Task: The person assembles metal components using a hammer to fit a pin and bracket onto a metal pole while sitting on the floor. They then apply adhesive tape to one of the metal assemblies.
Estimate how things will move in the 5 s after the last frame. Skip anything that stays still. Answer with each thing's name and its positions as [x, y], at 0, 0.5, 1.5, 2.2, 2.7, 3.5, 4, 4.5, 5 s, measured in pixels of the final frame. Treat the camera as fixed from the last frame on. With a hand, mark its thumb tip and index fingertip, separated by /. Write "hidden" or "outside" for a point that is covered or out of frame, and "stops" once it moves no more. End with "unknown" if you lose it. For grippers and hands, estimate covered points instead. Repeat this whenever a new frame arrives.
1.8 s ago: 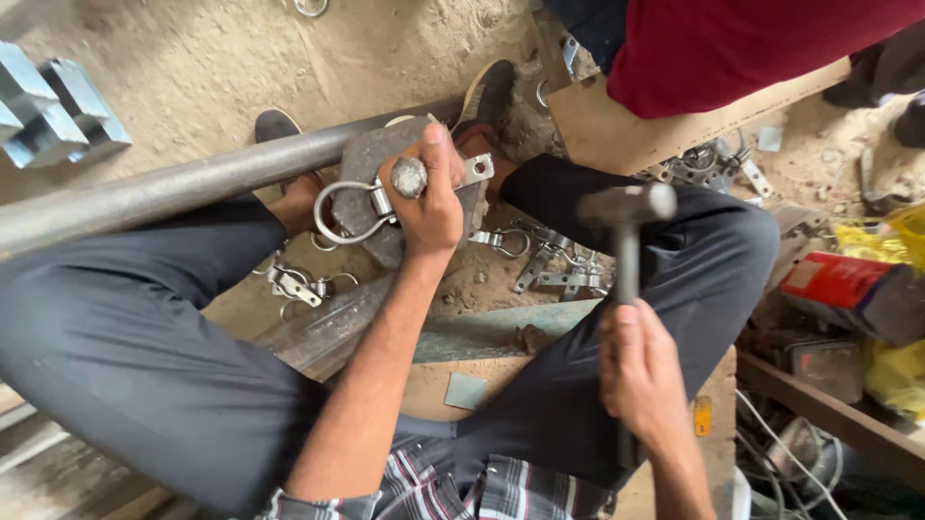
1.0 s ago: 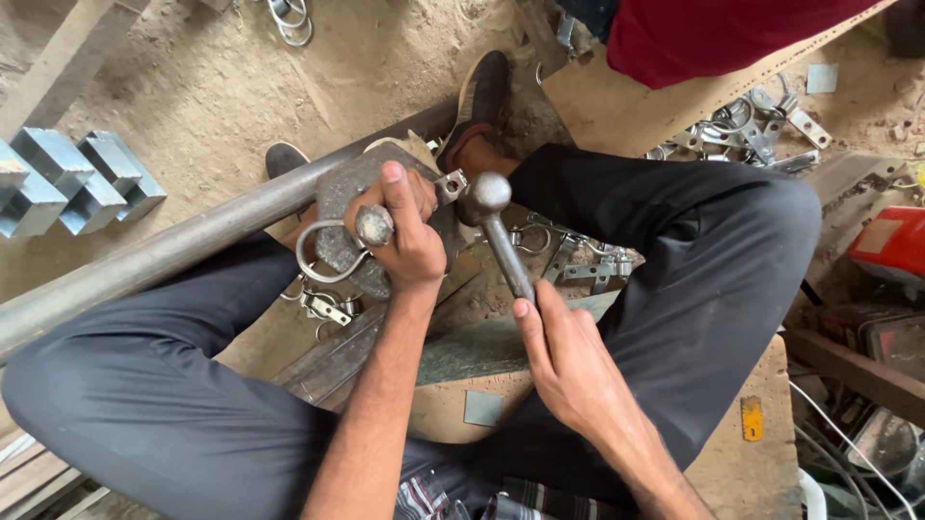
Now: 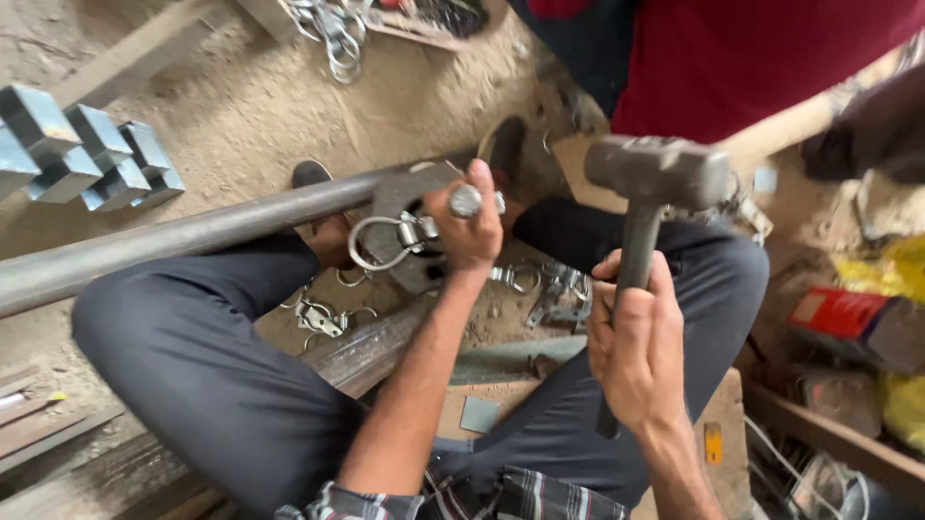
small sledge hammer: [636, 253] [889, 355] [682, 343] [664, 346] [868, 332] [677, 341] [699, 324] [727, 349] [731, 357]
steel punch: [464, 202] [482, 200] [423, 197] [468, 192] [494, 192] [438, 185] [448, 242] [451, 250] [451, 251]
metal strap bracket with ring: [419, 230] [419, 230] [419, 230] [419, 230] [419, 230] [419, 230] [458, 215] [443, 228] [450, 234]
left hand: [480, 166]/[489, 204] [488, 172]/[495, 206] [440, 161]/[459, 204] [481, 158]/[482, 198] [498, 165]/[499, 198] [458, 154]/[464, 204] [462, 243]/[450, 203] [433, 232]/[434, 214] [436, 260]/[442, 216]
right hand: [633, 285]/[596, 278] [700, 299]/[697, 328] [693, 353]/[653, 369] [670, 360]/[641, 365] [924, 370]/[808, 331] [682, 355]/[656, 375] [695, 355]/[687, 376] [721, 389]/[710, 401] [725, 393]/[716, 409]

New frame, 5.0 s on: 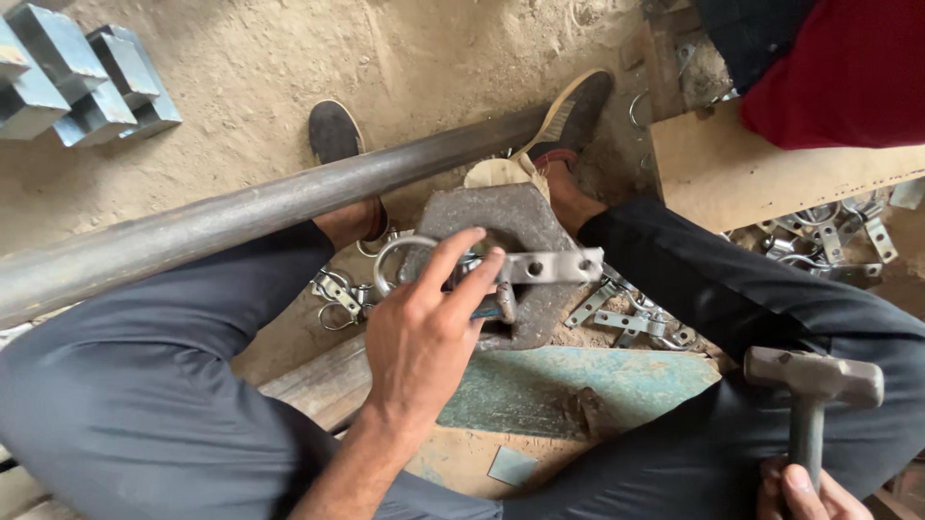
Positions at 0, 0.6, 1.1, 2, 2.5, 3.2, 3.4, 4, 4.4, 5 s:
small sledge hammer: [808, 422] [750, 429] [744, 429] [706, 417] outside [784, 316] [702, 377] [791, 454] [770, 437] [785, 442]
steel punch: [499, 303] [465, 229] [484, 238] [565, 227] [566, 215] [580, 218] [583, 200] [447, 219] [424, 276] [468, 258]
metal strap bracket with ring: [499, 267] [496, 243] [496, 243] [496, 243] [496, 243] [496, 243] [496, 243] [496, 243] [496, 243] [512, 249]
left hand: [477, 309]/[494, 257] [512, 177]/[504, 253] [536, 192]/[531, 256] [592, 186]/[574, 232] [584, 187]/[572, 228] [588, 193]/[589, 212] [583, 174]/[587, 204] [484, 203]/[477, 251] [485, 240]/[468, 260] [515, 229]/[467, 242]
right hand: [791, 465]/[772, 474] [736, 475]/[732, 488] [730, 474]/[724, 486] [693, 449]/[681, 436] outside [767, 371]/[734, 368] [689, 402]/[646, 406] [802, 475]/[746, 471] [788, 453]/[736, 458] [800, 455]/[746, 458]

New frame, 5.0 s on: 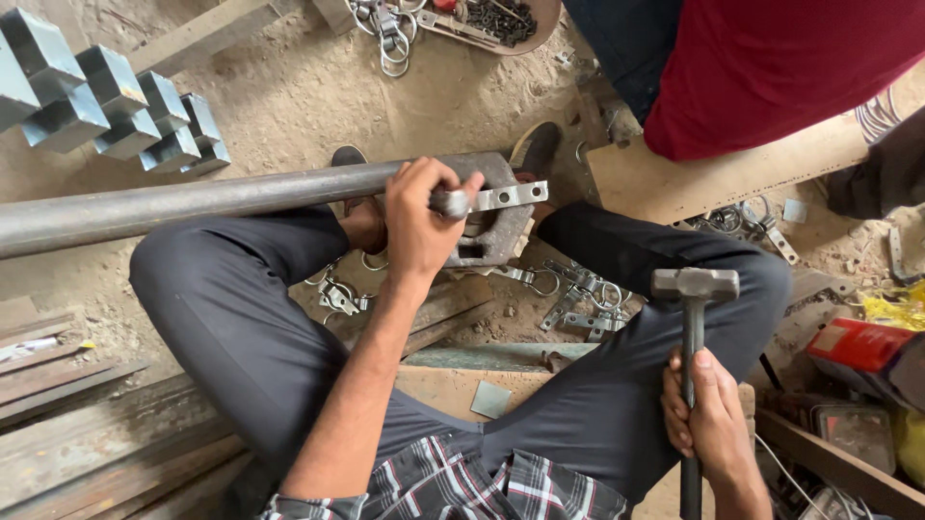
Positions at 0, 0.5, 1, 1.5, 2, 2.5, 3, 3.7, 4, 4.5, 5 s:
small sledge hammer: [692, 347] [696, 346] [691, 344] [621, 292] [598, 284] [686, 352] [683, 358] [698, 362] [777, 453] [663, 493] [674, 501]
steel punch: [449, 204] [461, 204] [496, 218] [537, 200] [532, 181] [480, 269] [454, 292] [390, 269] [376, 301] [629, 430] outside
metal strap bracket with ring: [480, 199] [476, 199] [460, 198] [460, 198] [460, 198] [427, 213] [459, 213] [479, 203] stops
left hand: [480, 181]/[449, 193] [506, 167]/[492, 185] [534, 180]/[520, 193] [548, 162]/[536, 176] [542, 147]/[533, 161] [505, 256]/[485, 238] [434, 279]/[444, 264] [405, 251]/[410, 270] [404, 289]/[397, 299] [627, 450]/[638, 426] outside
right hand: [701, 351]/[670, 368] [709, 351]/[671, 366] [702, 351]/[667, 367] [620, 314]/[598, 321] [593, 306]/[572, 318] [695, 371]/[660, 374] [696, 368]/[661, 379] [718, 370]/[674, 375] [772, 466]/[748, 451] [653, 515]/[671, 507] [762, 501]/[798, 480]

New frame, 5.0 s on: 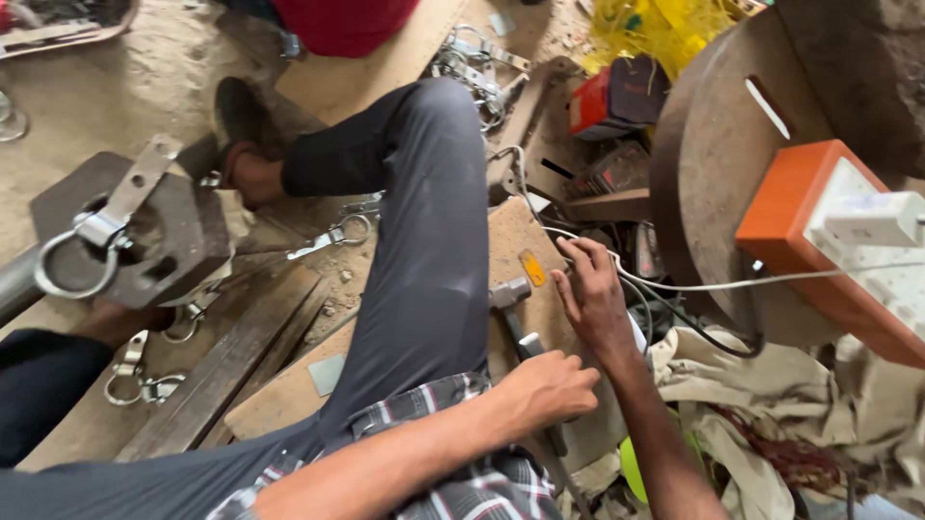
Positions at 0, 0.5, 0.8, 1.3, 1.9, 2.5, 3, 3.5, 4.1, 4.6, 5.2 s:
metal strap bracket with ring: [111, 217] [111, 217] [111, 217] [111, 217] [99, 204] [114, 215] [146, 216] [116, 196] [126, 209] [121, 209] [115, 208]
small grey square plate: [327, 376] [327, 376] [327, 376] [177, 296] [23, 256] [79, 280] [57, 261] [98, 201] [123, 191] stops
yellow blade piece: [532, 269] [437, 214] [368, 175] [225, 93] hidden hidden hidden hidden hidden [269, 131] [263, 131]
left hand: [573, 404]/[569, 404] [454, 326]/[454, 316] [330, 361]/[295, 315] [187, 304]/[172, 276] [86, 232]/outside [98, 253]/[51, 244] [102, 231]/[22, 227] [145, 208]/[71, 168] [162, 201]/[114, 178] [156, 202]/[115, 171] [156, 196]/[117, 173]
right hand: [555, 274]/[562, 240] [548, 234]/[552, 217] [470, 190]/[463, 167] [162, 98]/[174, 99] [181, 155]/[173, 137] [186, 144]/[171, 133] [204, 164]/[193, 140] [193, 163]/[180, 141] [200, 164]/[177, 134] [192, 166]/[165, 132] [182, 166]/[157, 128]

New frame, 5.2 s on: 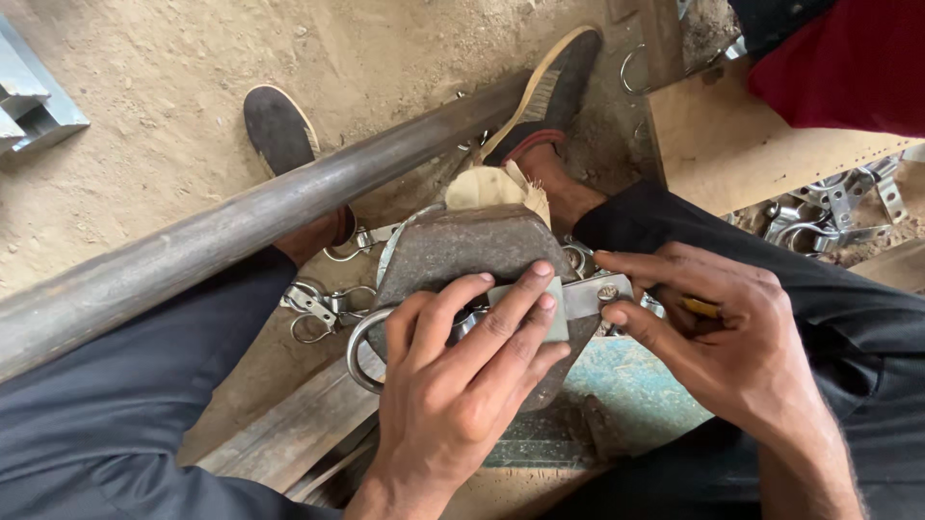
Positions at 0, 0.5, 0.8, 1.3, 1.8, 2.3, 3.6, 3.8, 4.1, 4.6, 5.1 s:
metal strap bracket with ring: [496, 315] [496, 314] [496, 312] [496, 312] [496, 313] [488, 311] [490, 299] [488, 294] [485, 298] [495, 302] [505, 299]
small grey square plate: [530, 311] [533, 310] [533, 309] [533, 309] [532, 309] [536, 295] [543, 272] [536, 268] [535, 271] [545, 275] [549, 276]
yellow blade piece: [701, 306] [702, 306] [700, 303] [700, 303] [698, 306] [715, 249] [577, 261] [576, 237] [577, 246] [591, 283] [615, 284]
left hand: [560, 351]/[544, 301] [563, 347]/[543, 299] [567, 344]/[546, 299] [568, 350]/[545, 301] [566, 343]/[542, 303] [555, 329]/[538, 287] [564, 306]/[553, 260] [567, 310]/[554, 269] [566, 309]/[554, 266] stops
right hand: [603, 318]/[606, 247] [605, 314]/[604, 247] [605, 313]/[603, 250] [603, 316]/[604, 250] [604, 316]/[602, 253] [715, 267]/[706, 203] [584, 282]/[598, 265] [583, 258]/[599, 245] [576, 267]/[600, 249] [603, 308]/[618, 288] [623, 305]/[633, 279]

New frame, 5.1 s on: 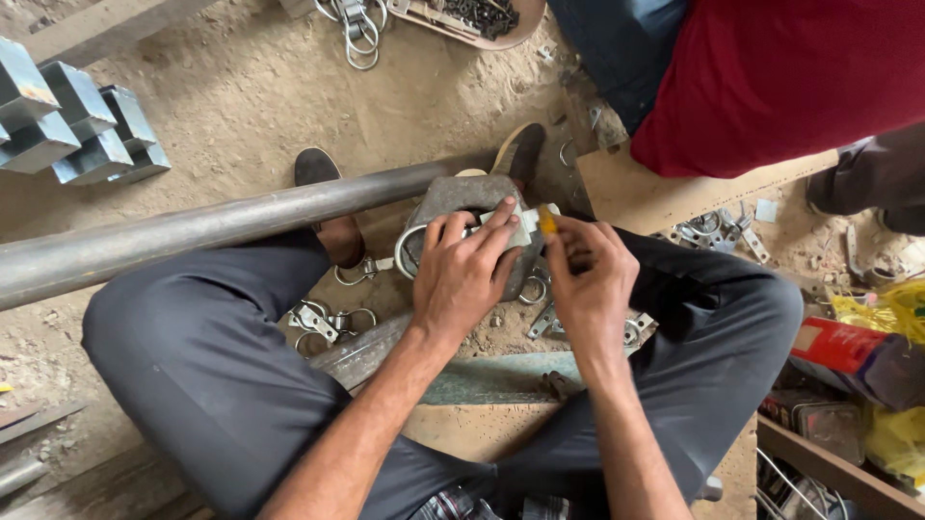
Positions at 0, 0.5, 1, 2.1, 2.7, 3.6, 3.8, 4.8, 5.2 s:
yellow blade piece: [546, 222] [528, 220] [527, 218] [522, 215] [579, 270] [606, 245] [605, 244] [575, 242] [528, 220]
right hand: [553, 236]/[557, 218] [532, 232]/[539, 225] [527, 233]/[537, 225] [521, 222]/[533, 224] [581, 290]/[587, 275] [606, 254]/[611, 247] [606, 254]/[610, 248] [579, 253]/[582, 250] [530, 235]/[535, 225]

